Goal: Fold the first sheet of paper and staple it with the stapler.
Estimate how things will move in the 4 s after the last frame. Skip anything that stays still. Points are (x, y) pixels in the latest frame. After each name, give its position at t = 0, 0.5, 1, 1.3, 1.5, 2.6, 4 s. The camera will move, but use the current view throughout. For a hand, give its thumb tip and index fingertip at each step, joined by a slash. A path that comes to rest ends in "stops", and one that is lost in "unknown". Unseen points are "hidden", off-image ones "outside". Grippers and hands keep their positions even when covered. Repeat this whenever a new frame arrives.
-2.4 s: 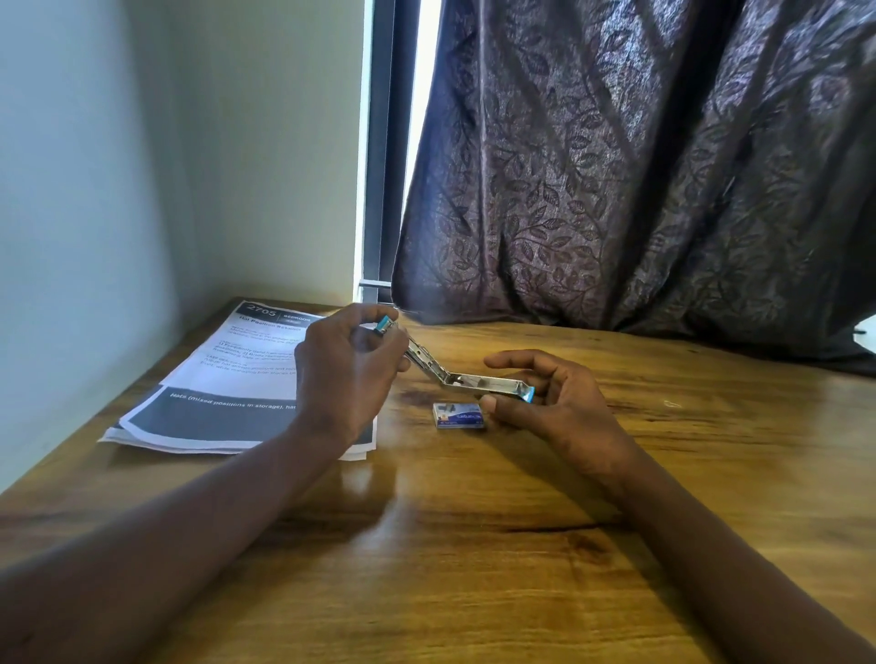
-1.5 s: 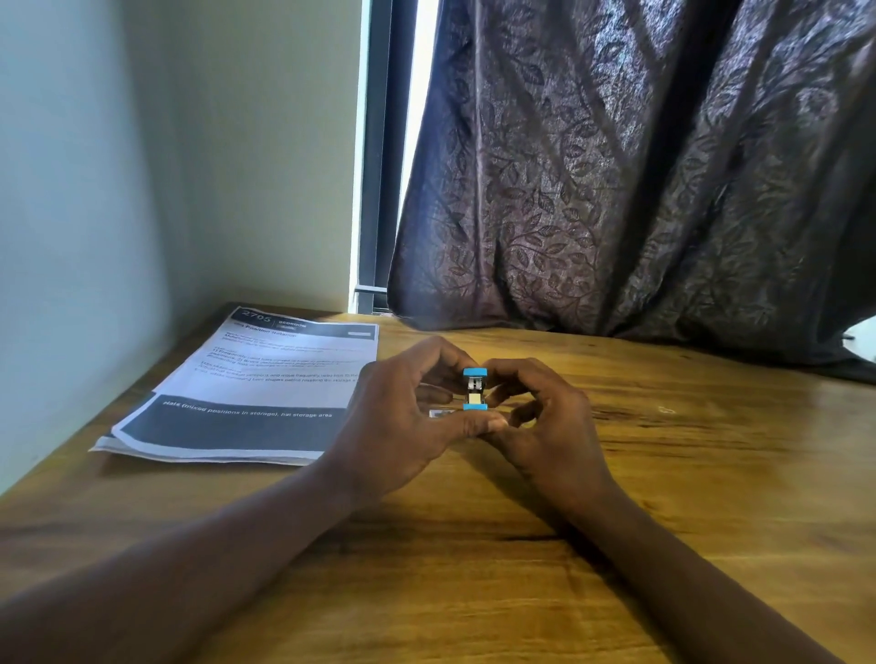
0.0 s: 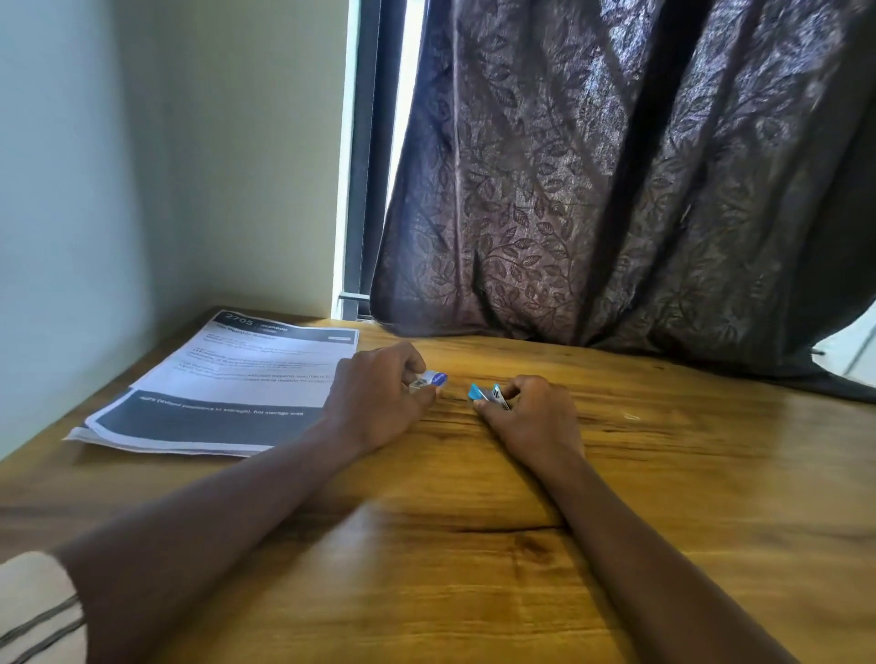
printed sheet numbered 2705: (235, 383) (235, 383) (235, 383) (221, 378) (228, 365) (247, 389) (245, 436)
left hand: (439, 384)/(423, 368) (422, 356)/(390, 338) (267, 378)/(241, 339) (269, 381)/(249, 354) (269, 374)/(245, 344) (260, 337)/(255, 321) (256, 344)/(269, 344)
right hand: (478, 392)/(503, 395) (472, 378)/(493, 365) (323, 354)/(367, 352) (323, 364)/(354, 348) (342, 350)/(348, 347) (405, 342)/(408, 338) (388, 365)/(388, 348)

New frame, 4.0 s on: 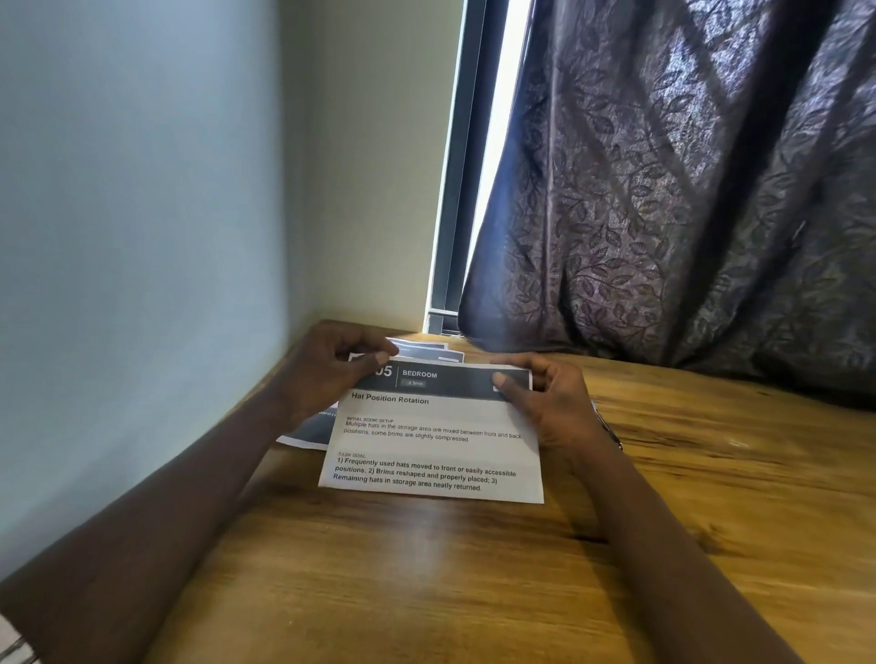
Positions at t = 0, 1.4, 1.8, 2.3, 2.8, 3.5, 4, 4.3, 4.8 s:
printed sheet numbered 2705: (433, 430) (521, 502) (514, 508) (527, 519) (512, 511) (509, 514) (676, 516) (732, 543) (760, 555)
left hand: (384, 355)/(396, 355) (512, 492)/(456, 447) (543, 513)/(460, 466) (544, 534)/(493, 448) (585, 565)/(500, 443) (492, 457)/(448, 384) (549, 410)/(563, 398) (570, 443)/(594, 426) (618, 408)/(597, 419)
right hand: (493, 379)/(493, 363) (531, 440)/(523, 429) (532, 440)/(529, 430) (531, 446)/(531, 429) (530, 444)/(531, 434) (552, 435)/(542, 430) (724, 434)/(730, 409) (612, 430)/(602, 405) (598, 465)/(596, 464)

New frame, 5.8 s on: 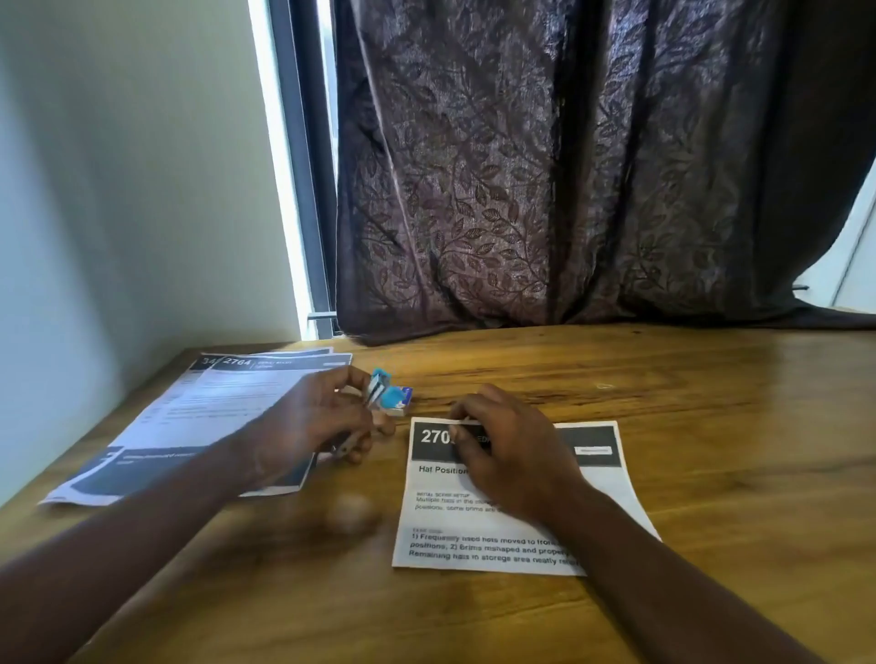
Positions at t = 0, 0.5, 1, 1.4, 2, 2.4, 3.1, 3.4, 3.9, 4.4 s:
small metal stapler with blue tips: (360, 408) (372, 434) (377, 439) (378, 443) (377, 447) (374, 448) (377, 448) (374, 447) (348, 451) hidden
left hand: (390, 429)/(382, 404) (395, 448)/(383, 427) (396, 454)/(399, 434) (390, 455)/(401, 418) (391, 458)/(401, 435) (394, 457)/(404, 438) (398, 455)/(406, 443) (389, 457)/(398, 434) (364, 464)/(368, 428) (420, 520)/(432, 434)
right hand: (451, 427)/(449, 423) (444, 429)/(445, 419) (439, 434)/(439, 424) (436, 435)/(435, 425) (432, 438)/(432, 424) (432, 435)/(430, 425) (431, 439)/(429, 427) (434, 438)/(432, 426) (438, 439)/(432, 425) (568, 464)/(650, 513)

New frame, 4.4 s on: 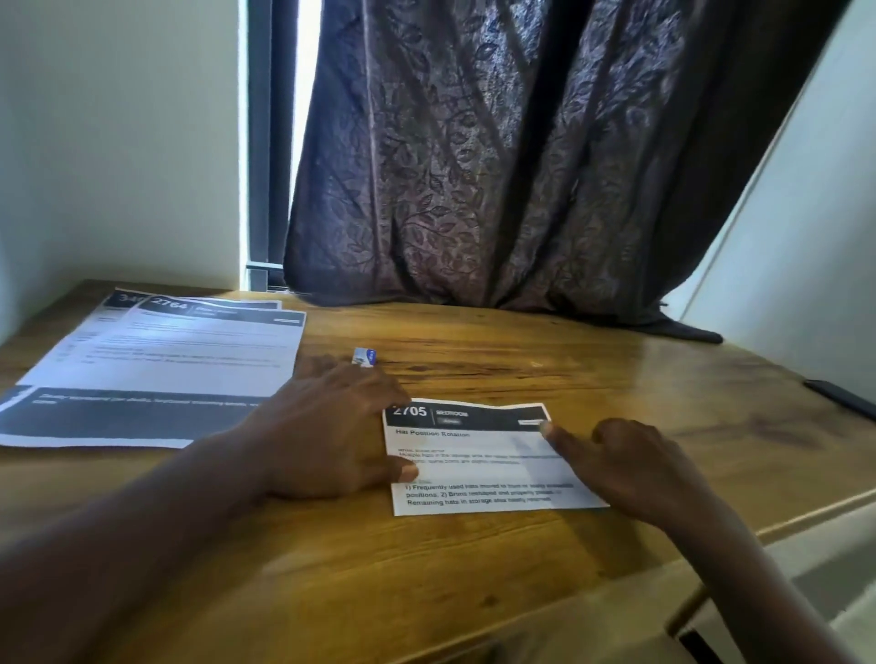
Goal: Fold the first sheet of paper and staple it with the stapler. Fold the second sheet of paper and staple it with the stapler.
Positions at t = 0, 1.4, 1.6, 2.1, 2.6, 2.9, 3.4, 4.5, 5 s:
small metal stapler with blue tips: hidden (286, 409) (286, 409) (286, 409) (319, 405) (327, 397) (331, 395) (335, 405) (335, 405)
printed sheet numbered 2705: (482, 457) (516, 320) (487, 327) (467, 344) (481, 342) stops
printed sheet numbered 2764: (164, 367) (164, 367) (164, 367) (164, 367) (164, 367) (181, 372) (185, 370) (170, 335) (223, 284)
left hand: (421, 464)/(417, 393) (434, 477)/(420, 403) (433, 476)/(421, 404) (433, 478)/(424, 400) (262, 342)/(200, 305) (245, 353)/(160, 324) (244, 358)/(160, 324) (100, 239)/(75, 215) (114, 236)/(100, 185)
right hand: (542, 421)/(587, 462) (560, 334)/(568, 335) (526, 328)/(537, 332) (521, 337)/(542, 324) (299, 412)/(299, 388) (314, 410)/(315, 389) (316, 389)/(322, 387) (281, 329)/(306, 327) (303, 292)/(360, 217)

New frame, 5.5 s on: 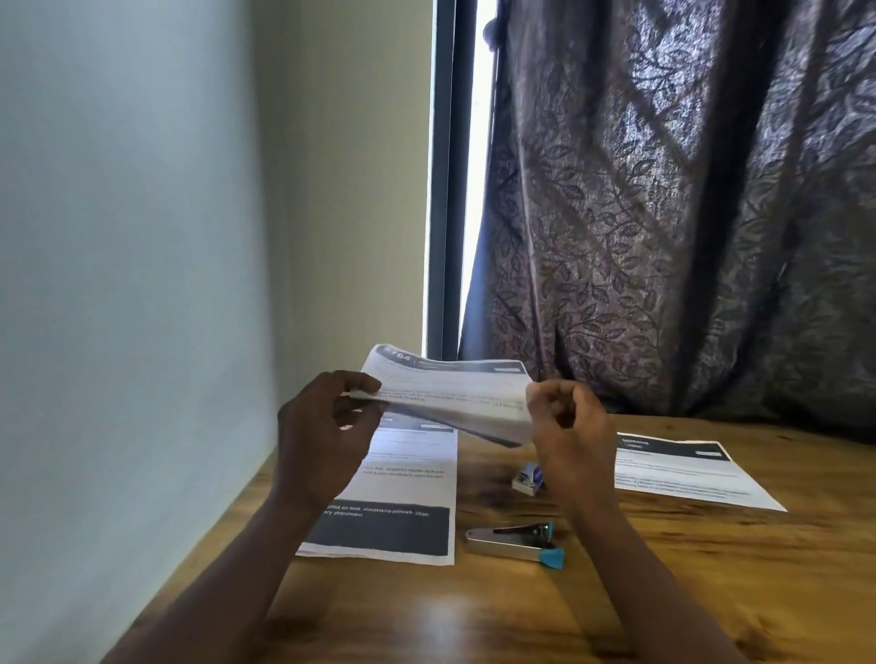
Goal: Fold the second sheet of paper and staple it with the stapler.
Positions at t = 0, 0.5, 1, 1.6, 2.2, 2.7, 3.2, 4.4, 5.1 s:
printed sheet numbered 2764: (445, 394) (467, 388) (473, 421) (467, 465) (467, 491) (586, 606) (614, 627) (617, 633) (634, 638)
left hand: (378, 406)/(373, 388) (379, 415)/(385, 427) (400, 425)/(378, 420) (393, 427)/(392, 394) (398, 424)/(398, 420) (501, 512)/(510, 498) (666, 656)/(657, 570) outside/(653, 594) outside/(671, 590)
right hand: (532, 382)/(539, 389) (522, 419)/(545, 410) (524, 426)/(523, 403) (520, 419)/(531, 371) (518, 421)/(508, 407) (633, 517)/(612, 512) (624, 542)/(610, 534) (615, 542)/(606, 533) (632, 550)/(609, 535)

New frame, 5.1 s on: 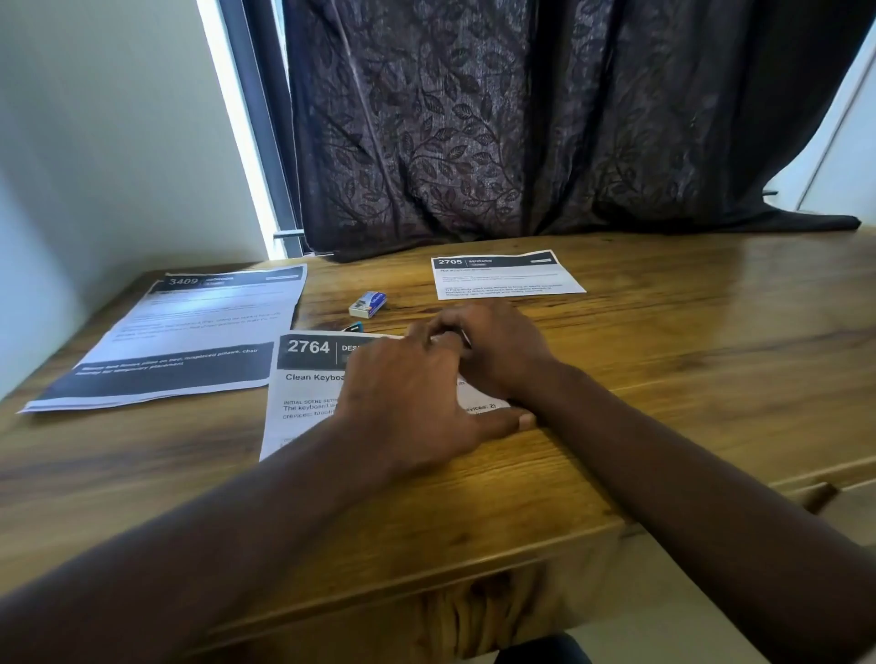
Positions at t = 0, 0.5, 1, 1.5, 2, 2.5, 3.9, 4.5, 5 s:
small metal stapler with blue tips: (352, 329) (352, 329) hidden hidden hidden (317, 331) (315, 316) (325, 319) (326, 323)
printed sheet numbered 2764: (390, 387) (394, 395) (390, 362) (405, 359) (421, 355) (453, 360) (454, 359) (451, 360) (445, 365)
left hand: (534, 411)/(462, 359) (346, 433)/(328, 356) (315, 319)/(286, 272) (332, 314)/(331, 283) (359, 317)/(348, 282) (335, 329)/(325, 309) (327, 321)/(337, 306) (332, 321)/(343, 307) (330, 326)/(345, 307)
right hand: (441, 340)/(426, 332) (433, 332)/(423, 322) (455, 293)/(443, 277) (448, 280)/(455, 231) (362, 296)/(361, 293) (391, 304)/(384, 302) (381, 304)/(369, 297) (384, 309)/(366, 298) (348, 327)/(359, 308)

